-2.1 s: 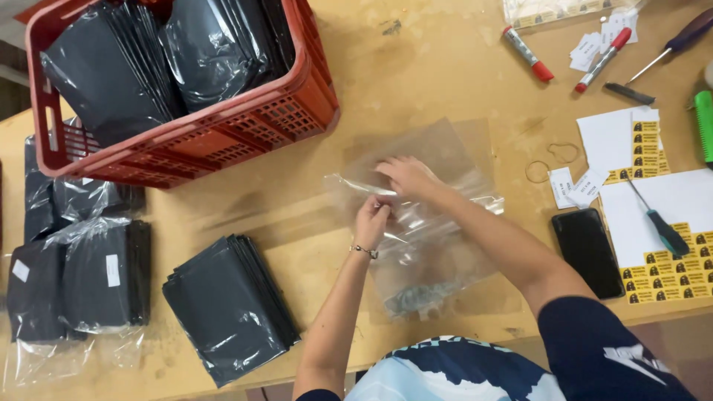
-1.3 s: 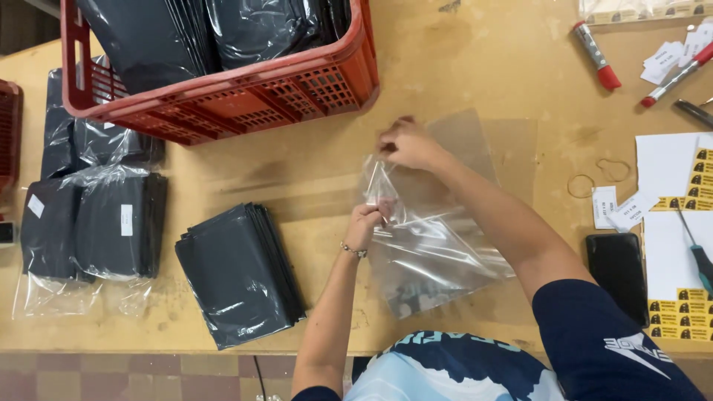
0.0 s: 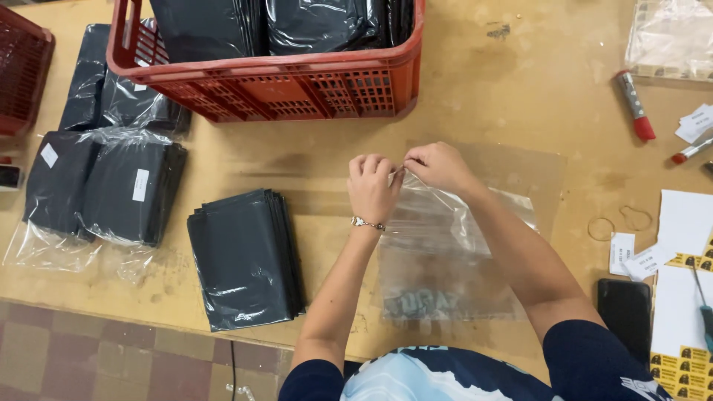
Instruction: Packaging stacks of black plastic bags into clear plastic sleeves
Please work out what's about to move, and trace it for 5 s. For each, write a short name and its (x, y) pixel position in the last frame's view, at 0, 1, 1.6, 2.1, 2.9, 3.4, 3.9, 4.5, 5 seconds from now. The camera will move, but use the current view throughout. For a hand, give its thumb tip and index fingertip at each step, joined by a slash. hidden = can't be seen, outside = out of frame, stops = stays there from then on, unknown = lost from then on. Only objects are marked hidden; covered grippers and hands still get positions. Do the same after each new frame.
clear plastic sleeve: (451, 245) (449, 245) (422, 241) (288, 238) (250, 223) (240, 234) (236, 236) (216, 238) (166, 160)
left hand: (402, 174)/(392, 173) (396, 171)/(401, 173) (312, 190)/(318, 184) (193, 195)/(149, 195) (247, 291)/(250, 287) (256, 283)/(249, 281) (221, 282)/(222, 280) (168, 284)/(159, 284) (148, 210)/(152, 203)
right hand: (406, 163)/(409, 168) (402, 171)/(404, 170) (483, 192)/(435, 169) (334, 214)/(332, 208) (299, 207)/(312, 199) (256, 288)/(264, 283) (290, 264)/(290, 265) (291, 245)/(301, 243) (242, 161)/(245, 172)

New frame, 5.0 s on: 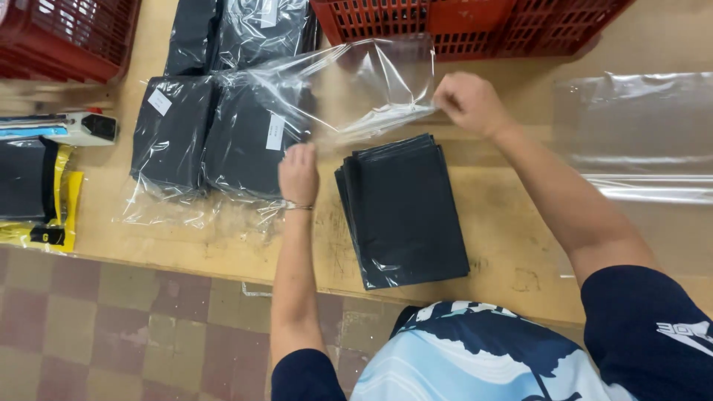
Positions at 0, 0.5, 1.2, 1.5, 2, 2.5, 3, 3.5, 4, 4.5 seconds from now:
clear plastic sleeve: (343, 95) (367, 124) (374, 130) (381, 134) (392, 122) (404, 121) (409, 133) (408, 133) (400, 162) (405, 203)
stack of black plastic bags: (402, 212) (402, 212) (415, 234) (417, 234) (419, 229) (421, 230) (420, 231) (417, 232) (416, 233) (409, 239)
left hand: (304, 157)/(312, 148) (336, 180)/(334, 179) (355, 191)/(356, 191) (358, 197)/(359, 198) (354, 174)/(357, 175) (367, 177)/(363, 176) (363, 198)/(357, 206) (355, 202)/(351, 199) (357, 237)/(354, 234) (359, 284)/(354, 286)
right hand: (438, 95)/(441, 107) (437, 144)/(436, 129) (437, 163)/(434, 160) (467, 179)/(465, 174) (475, 162)/(470, 168) (460, 177)/(480, 187) (460, 189)/(475, 203) (476, 189)/(483, 187) (467, 207)/(474, 201) (479, 266)/(481, 263)

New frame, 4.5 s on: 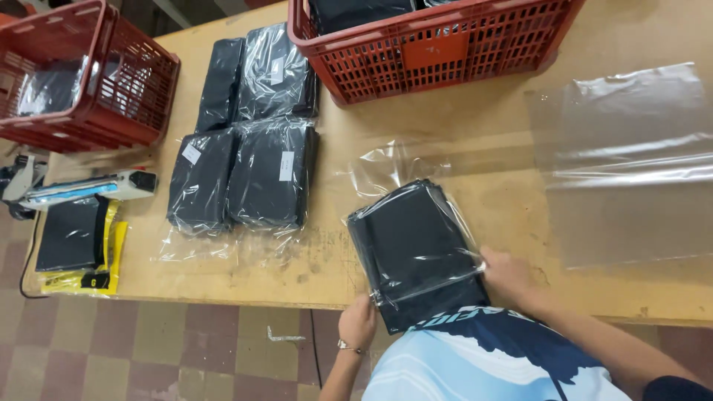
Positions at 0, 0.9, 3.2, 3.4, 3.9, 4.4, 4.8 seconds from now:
clear plastic sleeve: (410, 223) (389, 151) (447, 193) (449, 191) (451, 191) (425, 199) (431, 207)
stack of black plastic bags: (416, 254) (391, 156) (441, 186) (444, 186) (443, 186) (417, 193) (418, 197)
small white paper label: hidden outside outside outside (670, 262) (449, 180) (412, 178)
left hand: (373, 303)/(369, 306) (300, 218)/(301, 245) (460, 274)/(452, 283) (463, 268)/(455, 255) (479, 256)/(472, 266) (479, 272)/(474, 280) (442, 305)/(436, 305)
right hand: (485, 272)/(486, 269) (492, 95)/(488, 104) outside outside (540, 253)/(521, 247) (451, 209)/(449, 173) (542, 205)/(537, 207)

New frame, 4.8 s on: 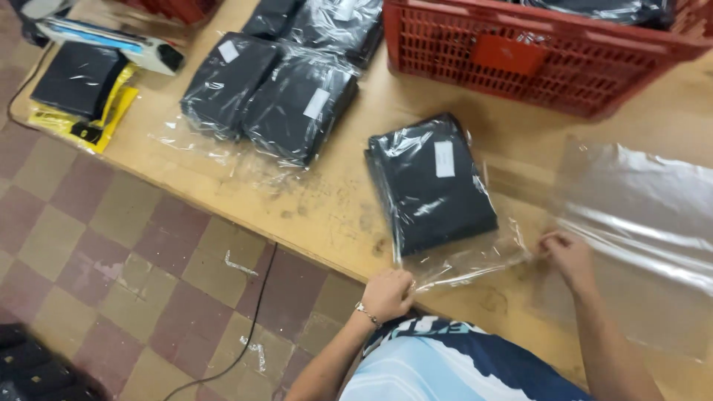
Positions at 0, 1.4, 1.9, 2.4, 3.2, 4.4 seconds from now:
clear plastic sleeve: (440, 198) hidden (354, 118) (285, 6) outside outside
stack of black plastic bags: (432, 184) hidden (354, 118) (286, 4) outside outside
small white paper label: (444, 158) hidden (365, 89) outside outside outside
folded bundle of black bags: (271, 17) (271, 17) outside outside (300, 35) outside
left hand: (409, 289)/(404, 287) (254, 102)/(254, 106) (263, 19)/(248, 19) outside outside outside

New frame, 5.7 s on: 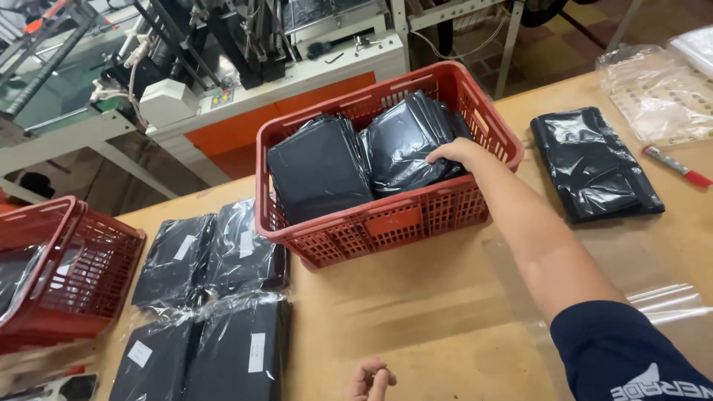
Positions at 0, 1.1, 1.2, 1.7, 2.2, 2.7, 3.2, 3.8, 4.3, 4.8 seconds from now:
stack of black plastic bags: (410, 143) (412, 114) (414, 112) (397, 377) (413, 375) (427, 375) (413, 369) (413, 368) (416, 370) (425, 374)
left hand: (382, 371)/(383, 368) (411, 99)/(397, 80) (419, 115)/(400, 82) outside outside/(484, 400) outside outside outside outside outside
right hand: (427, 162)/(451, 149) (486, 104)/(457, 132) (509, 107)/(458, 142) (430, 291)/(417, 291) (604, 372)/(592, 368) outside outside outside/(506, 390) (495, 386)/(501, 382) outside

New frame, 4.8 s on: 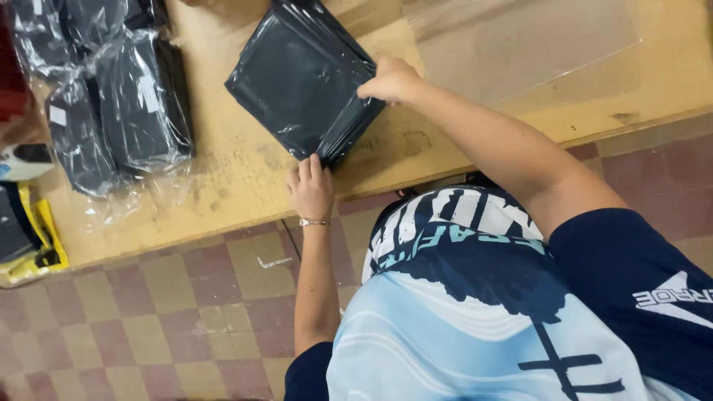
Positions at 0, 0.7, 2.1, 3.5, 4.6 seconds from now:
stack of black plastic bags: (306, 84) (312, 71) (317, 63) (319, 53) (318, 55)
left hand: (322, 164)/(314, 152) (364, 130)/(341, 110) (313, 158)/(299, 145) (352, 130)/(334, 115) (346, 135)/(336, 120)
right hand: (361, 97)/(373, 95) (357, 86)/(373, 84) (356, 86)/(357, 73) (347, 54)/(370, 38) (296, 8)/outside

